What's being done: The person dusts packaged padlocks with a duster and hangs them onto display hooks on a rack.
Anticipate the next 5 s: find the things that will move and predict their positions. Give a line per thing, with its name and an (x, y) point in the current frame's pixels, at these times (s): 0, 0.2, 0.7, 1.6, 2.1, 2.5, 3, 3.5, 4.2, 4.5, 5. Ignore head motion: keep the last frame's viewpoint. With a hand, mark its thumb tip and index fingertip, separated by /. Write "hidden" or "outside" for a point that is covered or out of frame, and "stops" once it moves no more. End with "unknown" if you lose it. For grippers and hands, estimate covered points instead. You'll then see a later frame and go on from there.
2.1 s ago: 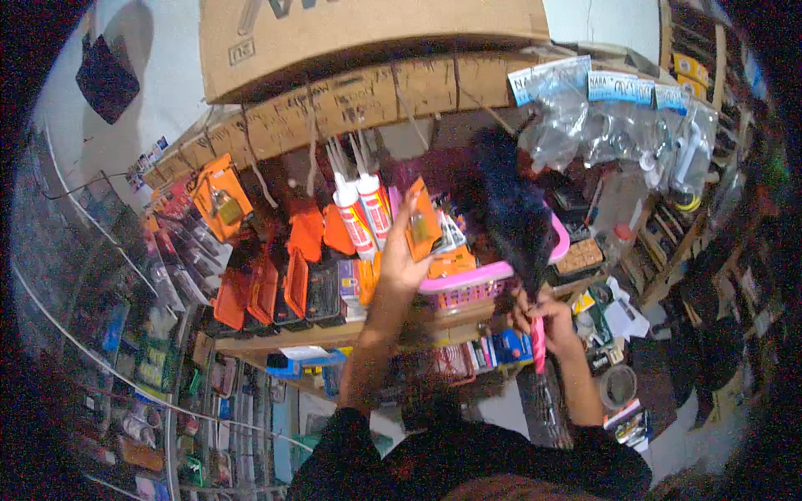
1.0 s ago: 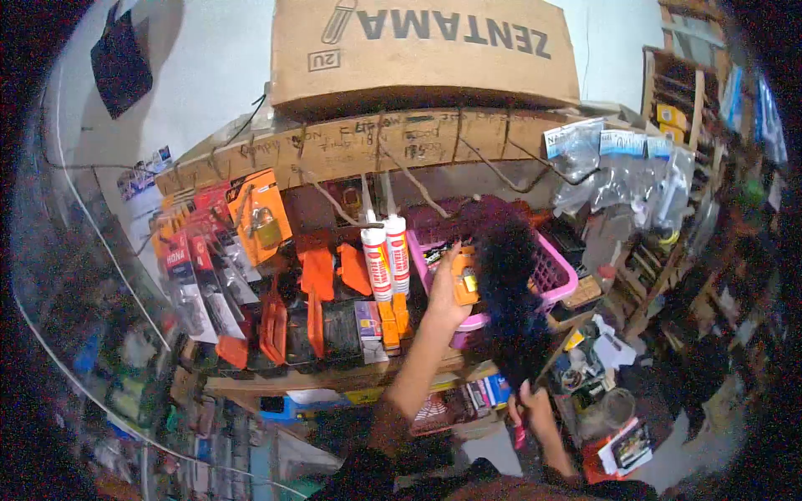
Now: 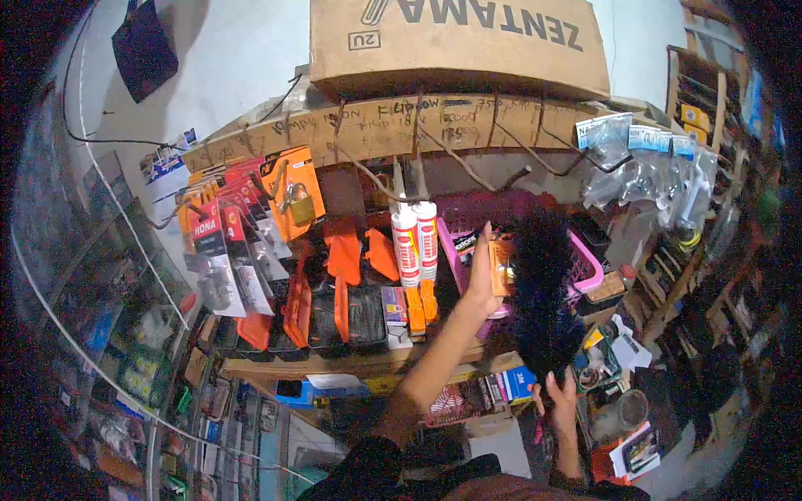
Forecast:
black feather duster with pink handle: (546, 313) (531, 316) (522, 316) (506, 349) (509, 324) (519, 323) (505, 327) (506, 327) (505, 354) (520, 319) (514, 332)
brass padlock on orange card: (500, 267) hidden hidden (523, 269) (529, 267) (534, 265) (541, 262) (534, 263) (524, 264) (513, 269) (522, 259)
left hand: (487, 228)/(516, 237) (486, 230)/(520, 237) (499, 228)/(539, 244) (510, 225)/(546, 241) (506, 228)/(533, 235) (502, 227)/(532, 238) (506, 226)/(532, 234) (504, 225)/(540, 239) (506, 229)/(541, 244) (508, 228)/(534, 236) (508, 230)/(534, 238)
right hand: (551, 375)/(559, 359) (540, 377)/(540, 373) (515, 376)/(518, 384) (495, 400)/(493, 413) (516, 389)/(510, 395) (523, 393)/(518, 405) (523, 396)/(517, 398) (525, 396)/(519, 409) (496, 411)/(490, 422) (511, 394)/(504, 405) (499, 398)/(492, 407)

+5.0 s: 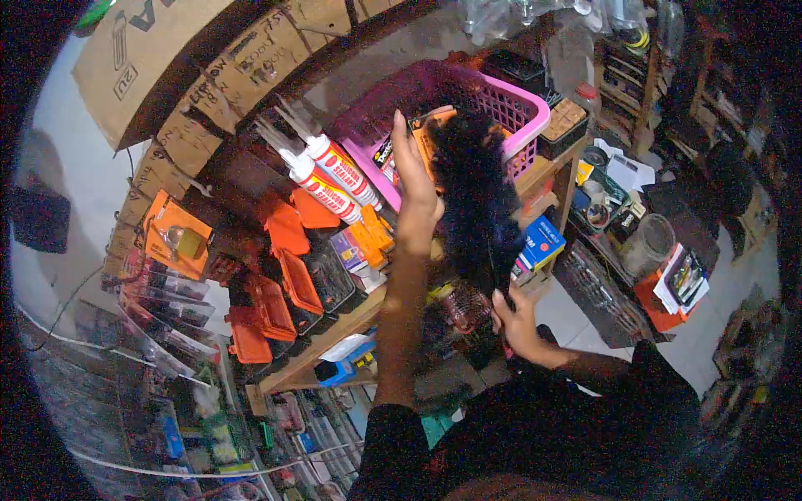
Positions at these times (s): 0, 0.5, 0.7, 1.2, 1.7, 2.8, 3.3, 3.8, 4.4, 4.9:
black feather duster with pink handle: (477, 215) (476, 220) (481, 232) (479, 214) (469, 202) (467, 246) (479, 258) (479, 259) (488, 233) (489, 201)
left hand: (388, 120)/(434, 109) (391, 118)/(442, 111) (391, 118)/(451, 112) (391, 119)/(437, 112) (399, 117)/(449, 110) (391, 120)/(445, 114) (388, 120)/(443, 114) (379, 124)/(426, 115) (381, 120)/(439, 117) (395, 119)/(446, 109)
right hand: (495, 294)/(495, 304) (495, 293)/(494, 304) (495, 307)/(495, 317) (498, 294)/(497, 305) (498, 286)/(499, 302) (489, 310)/(492, 325) (506, 321)/(508, 333) (504, 321)/(505, 334) (510, 301)/(512, 317) (510, 278)/(514, 294)

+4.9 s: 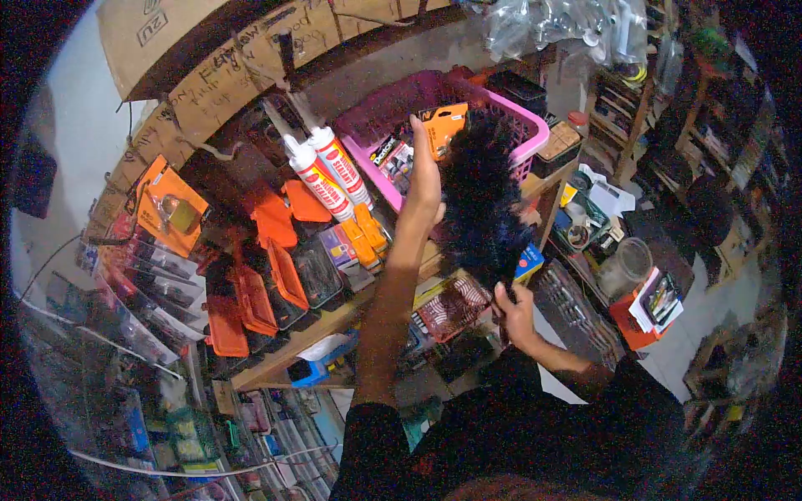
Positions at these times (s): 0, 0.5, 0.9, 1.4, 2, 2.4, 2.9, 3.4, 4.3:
black feather duster with pink handle: (484, 210) (483, 196) (491, 190) (479, 193) (492, 193) (475, 199) (478, 198) (467, 232) (467, 231)
brass padlock on orange card: (444, 132) (445, 138) (445, 142) (442, 143) (439, 144) (427, 136) (430, 130) (451, 124) (419, 130)
left hand: (414, 118)/(459, 116) (421, 115)/(459, 112) (412, 119)/(442, 114) (405, 124)/(431, 118) (408, 117)/(438, 113) (406, 118)/(438, 115) (411, 118)/(431, 114) (411, 111)/(471, 114) (372, 120)/(424, 111)
right hand: (499, 286)/(501, 301) (496, 275)/(499, 287) (491, 271)/(496, 284) (494, 268)/(501, 285) (499, 272)/(500, 285) (497, 272)/(500, 288) (497, 271)/(502, 284) (486, 288)/(494, 296) (505, 288)/(508, 297)

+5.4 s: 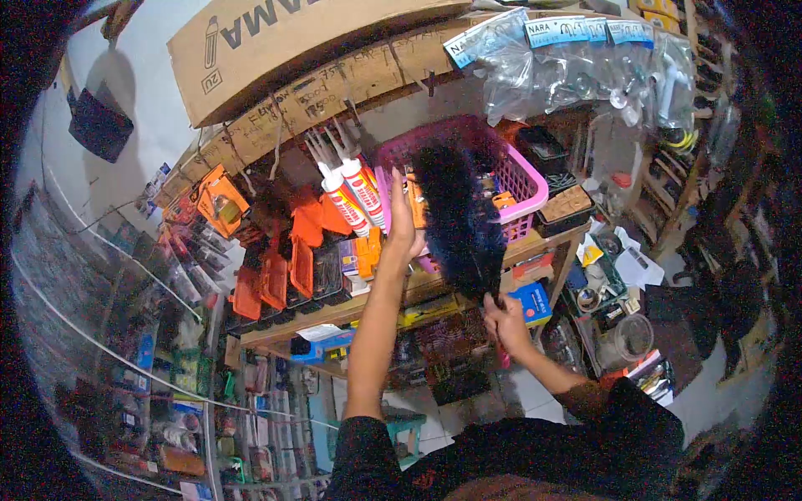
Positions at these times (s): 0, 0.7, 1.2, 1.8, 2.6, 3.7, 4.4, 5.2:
black feather duster with pink handle: (464, 235) (447, 242) (466, 236) (463, 243) (446, 263) (459, 254) (469, 244) (466, 243)
left hand: (396, 167)/(424, 174) (384, 174)/(408, 165) (386, 176)/(410, 168) (419, 177)/(427, 177) (385, 173)/(414, 171) (375, 177)/(395, 162) (376, 174)/(423, 171) (374, 170)/(414, 167)

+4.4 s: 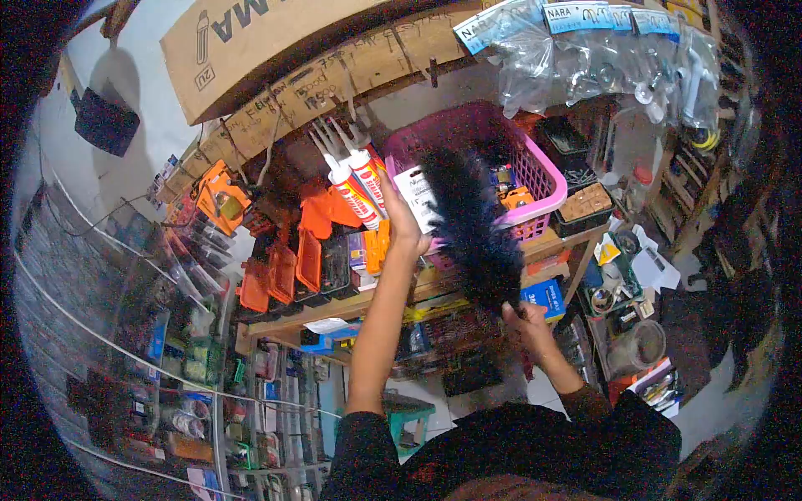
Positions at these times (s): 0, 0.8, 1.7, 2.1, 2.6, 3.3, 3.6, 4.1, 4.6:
black feather duster with pink handle: (480, 244) (478, 244) (471, 250) (463, 260) (459, 257) (512, 214) (481, 175) (413, 196) (413, 196)
brass padlock on orange card: (417, 198) (413, 197) (408, 199) (415, 176) (418, 184) (422, 197) (416, 195) (345, 232) (212, 265)
left hand: (382, 168)/(432, 166) (379, 165)/(422, 161) (376, 169)/(400, 158) (374, 173)/(410, 161) (377, 166)/(415, 152) (378, 169)/(432, 173) (369, 177)/(420, 178) (298, 218)/(333, 201) (197, 295)/(177, 267)
right hand: (501, 309)/(504, 322) (505, 308)/(508, 317) (497, 313)/(507, 325) (501, 317)/(514, 326) (500, 312)/(511, 325) (523, 269)/(522, 270) (512, 214)/(506, 170) (416, 202)/(412, 166) (213, 285)/(216, 275)

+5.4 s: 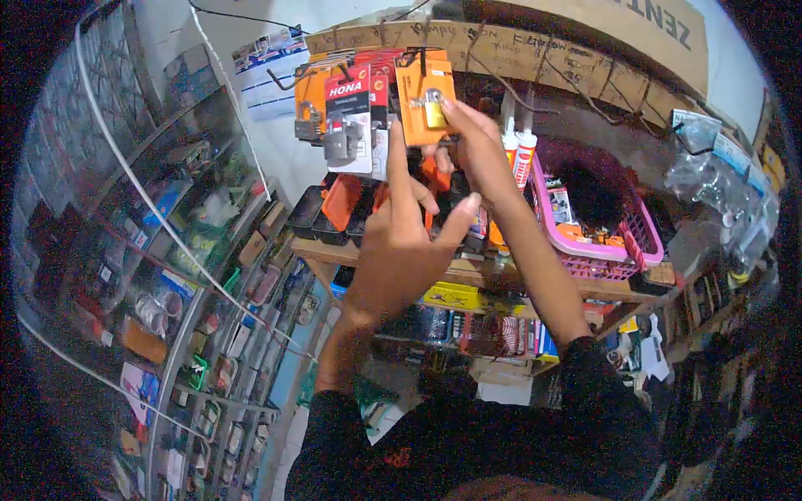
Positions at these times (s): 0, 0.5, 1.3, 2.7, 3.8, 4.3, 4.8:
black feather duster with pink handle: (591, 200) (591, 200) (617, 199) (617, 200) (597, 254) (591, 263) (587, 256)
brass padlock on orange card: hidden hidden (580, 229) (598, 206) (576, 199) stops
left hand: (466, 201)/(389, 131) (511, 265)/(490, 202) (579, 230)/(576, 211) (587, 164)/(613, 186) (571, 166)/(592, 182) (586, 175)/(599, 176) (578, 165)/(597, 174)
right hand: (450, 101)/(426, 111) (482, 150)/(480, 140) (641, 230)/(631, 217) (630, 230)/(630, 228) (603, 336)/(604, 323) (598, 335)/(593, 325) (597, 331)/(590, 332)

